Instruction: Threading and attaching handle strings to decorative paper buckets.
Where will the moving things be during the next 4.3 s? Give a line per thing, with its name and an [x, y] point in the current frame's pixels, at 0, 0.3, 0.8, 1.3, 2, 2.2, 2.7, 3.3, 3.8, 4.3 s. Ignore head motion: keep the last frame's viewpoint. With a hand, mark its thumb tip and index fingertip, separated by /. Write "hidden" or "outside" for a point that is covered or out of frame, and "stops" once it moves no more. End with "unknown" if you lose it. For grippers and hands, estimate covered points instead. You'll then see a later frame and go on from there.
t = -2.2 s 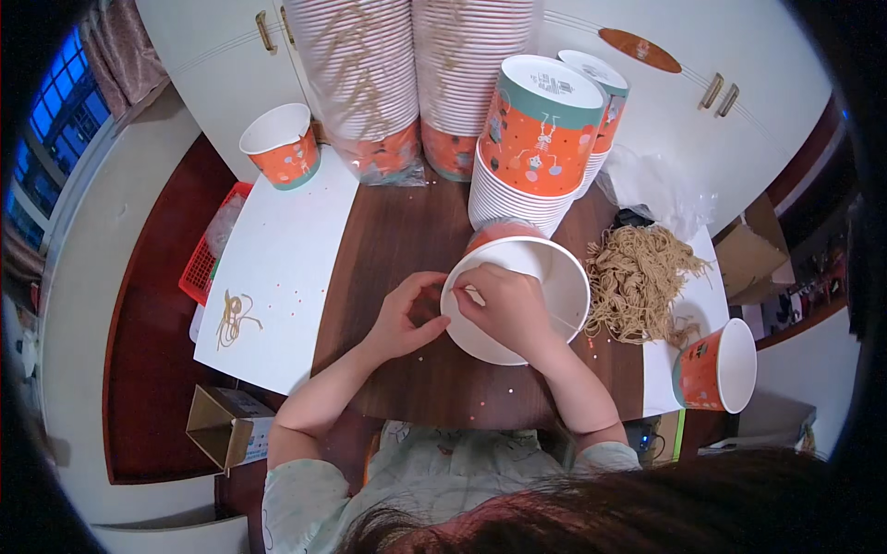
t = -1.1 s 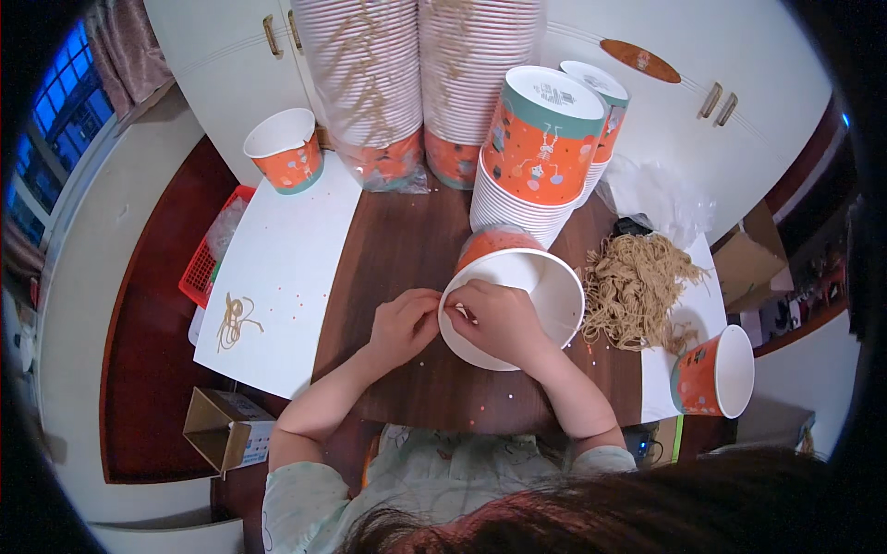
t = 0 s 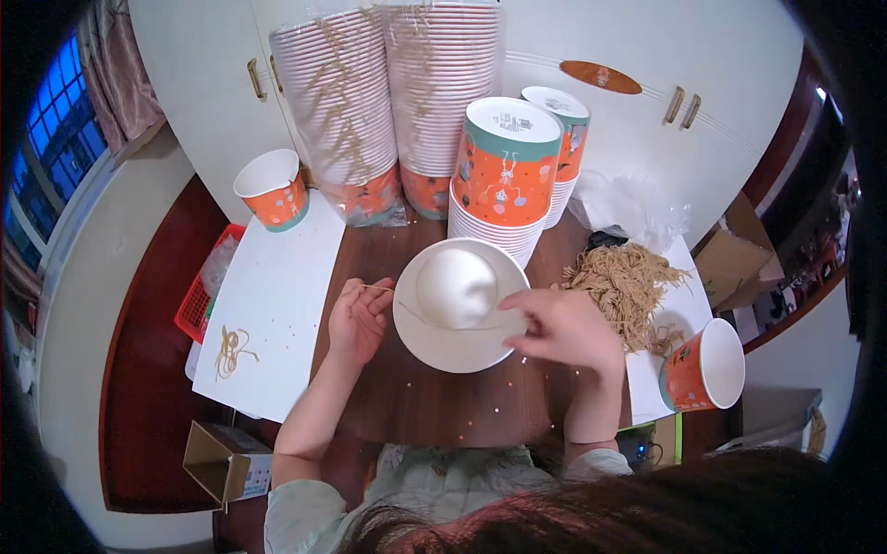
orange paper bucket with white interior: [460, 305] [463, 300] [500, 311] [515, 311] [524, 297] stops
tan twine handle string: [450, 327] [421, 320] [441, 306] [467, 323] [509, 291] [509, 276] [487, 293] [477, 298] stops
left hand: [356, 286]/[359, 284] [350, 281]/[354, 278] [360, 266]/[367, 268] [446, 265]/[449, 267] [484, 288]/[482, 289] [488, 301]/[488, 300] [482, 296]/[484, 296] [473, 302]/[469, 297] [472, 293]/[471, 276] [471, 302]/[472, 272]
right hand: [513, 342]/[509, 309] [468, 364]/[461, 350] [514, 378]/[511, 354] [497, 375]/[498, 335] [556, 277]/[546, 264] [541, 278]/[526, 269] [502, 306]/[501, 295] [487, 338]/[485, 332] [487, 307]/[485, 303] [488, 305]/[488, 298]

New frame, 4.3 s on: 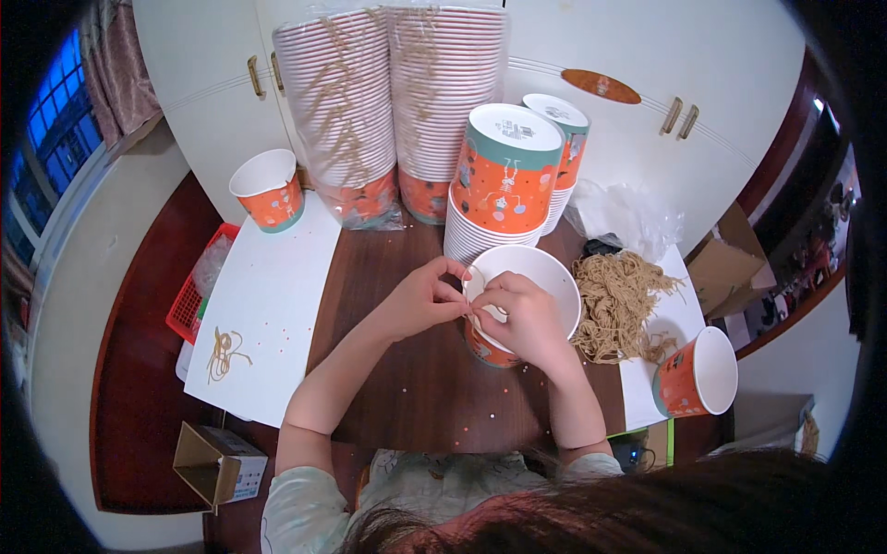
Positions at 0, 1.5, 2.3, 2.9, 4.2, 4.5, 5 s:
left hand: [466, 309]/[467, 279] [462, 306]/[466, 299] [471, 311]/[474, 277] [465, 303]/[466, 266] [452, 291]/[451, 286] [458, 303]/[460, 293] [461, 310]/[462, 309]

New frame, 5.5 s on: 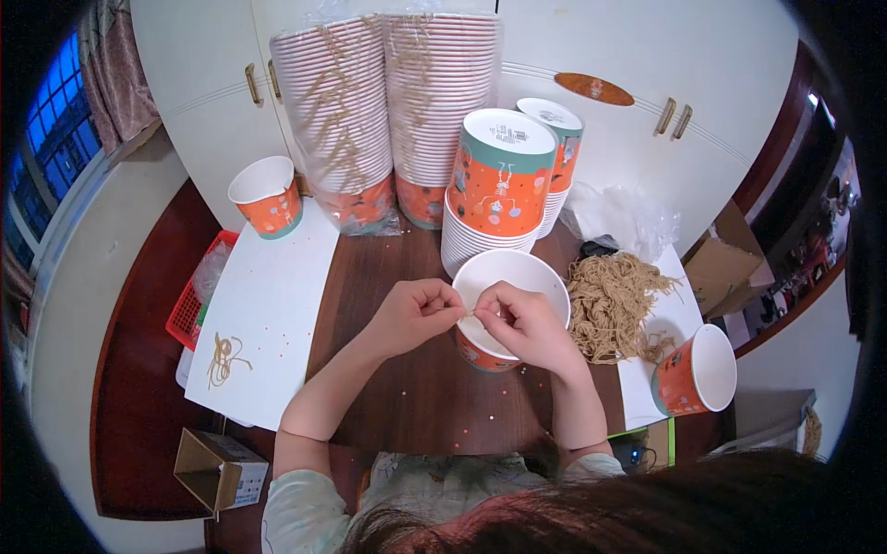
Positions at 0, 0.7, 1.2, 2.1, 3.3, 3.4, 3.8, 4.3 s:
orange paper bucket with white interior: [507, 309] [499, 312] [499, 311] [490, 316] [481, 326] [480, 326] [481, 322] [512, 321]
tan twine handle string: [468, 313] [460, 309] [460, 307] [436, 380] [440, 418] [447, 420] [521, 438] hidden
left hand: [459, 312]/[458, 310] [451, 300]/[450, 298] [449, 297]/[445, 292] [426, 407]/[435, 404] [442, 371]/[444, 373] [429, 347]/[422, 354] [471, 271]/[465, 255] [461, 316]/[446, 312]
right hand: [480, 315]/[483, 311] [474, 308]/[478, 307] [482, 307]/[486, 309] [432, 445]/[422, 434] [449, 502]/[443, 498] [473, 500]/[465, 496] [637, 517]/[617, 528] [560, 399]/[529, 362]

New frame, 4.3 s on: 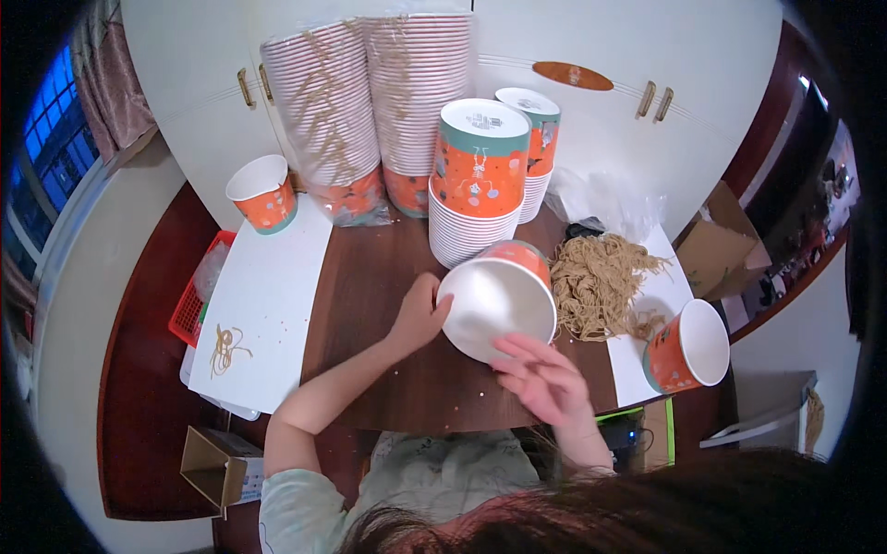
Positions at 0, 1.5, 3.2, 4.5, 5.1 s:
orange paper bucket with white interior: [500, 301] [486, 300] [477, 295] [477, 292] [487, 286]
tan twine handle string: hidden [447, 333] [431, 318] [431, 330] [414, 322]
left hand: [450, 296]/[436, 293] [439, 335]/[437, 329] [418, 330]/[423, 311] [422, 333]/[426, 330] [388, 321]/[385, 322]
right hand: [545, 371]/[514, 336] [451, 340]/[448, 322] [437, 322]/[438, 316] [434, 335]/[438, 324] [447, 341]/[451, 313]

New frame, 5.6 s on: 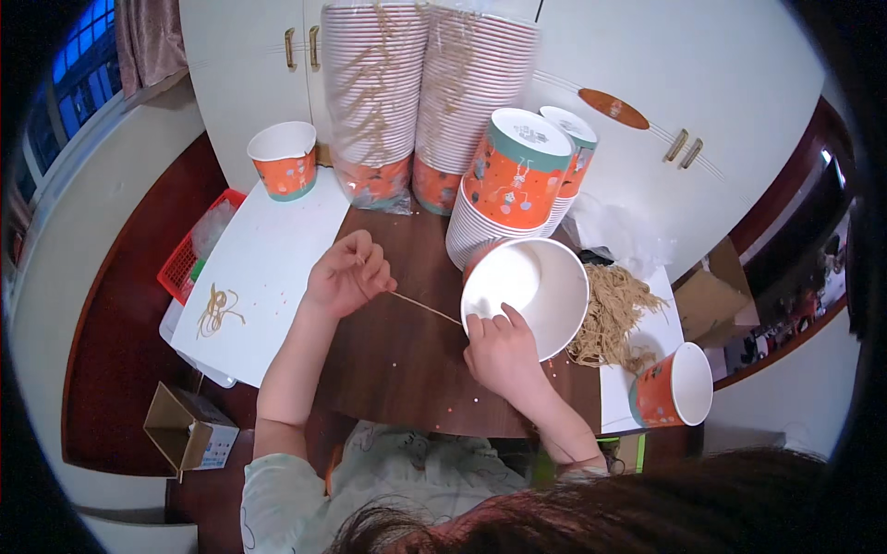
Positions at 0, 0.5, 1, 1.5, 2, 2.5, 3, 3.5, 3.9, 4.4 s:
orange paper bucket with white interior: [523, 299] [507, 289] stops
tan twine handle string: [427, 307] [445, 304] [479, 287] [476, 297] [480, 274] [457, 309] [465, 299] [469, 298] stops
left hand: [351, 254]/[355, 261] [415, 240]/[415, 244] [472, 287]/[480, 279] [471, 292]/[475, 289] [462, 285]/[460, 282] [463, 296]/[457, 286] [450, 316]/[443, 309] [454, 293]/[456, 286] [461, 297]/[465, 289] [464, 300]/[466, 292]
right hand: [474, 345]/[478, 329] [472, 331]/[479, 327] [495, 293]/[492, 283] [491, 296]/[488, 289] [497, 314]/[500, 308] [469, 303]/[480, 280] [475, 298]/[486, 283] stops

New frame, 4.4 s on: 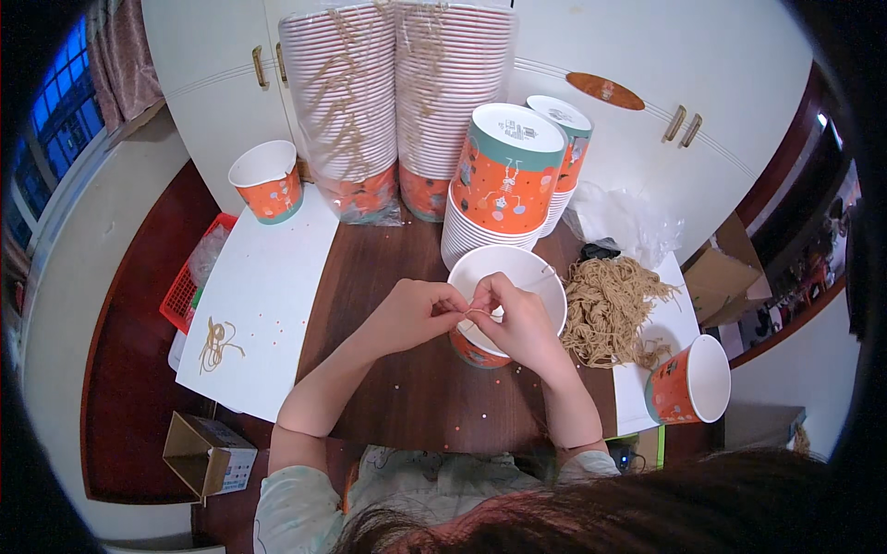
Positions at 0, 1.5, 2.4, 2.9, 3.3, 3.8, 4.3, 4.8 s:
tan twine handle string: [471, 312] [471, 320] [454, 318] [453, 320] [463, 319] stops
left hand: [460, 317]/[461, 308] [461, 320]/[463, 310] [433, 283]/[433, 283] [434, 283]/[432, 283] [453, 312]/[452, 292] [468, 322]/[463, 311] [463, 312]/[463, 310] [463, 316]/[463, 308]
right hand: [472, 314]/[483, 296] [479, 309]/[483, 305] [476, 322]/[481, 316] [475, 327]/[479, 321] [476, 317]/[480, 312] [475, 312]/[479, 308] [477, 311]/[481, 310] [478, 318]/[486, 318]

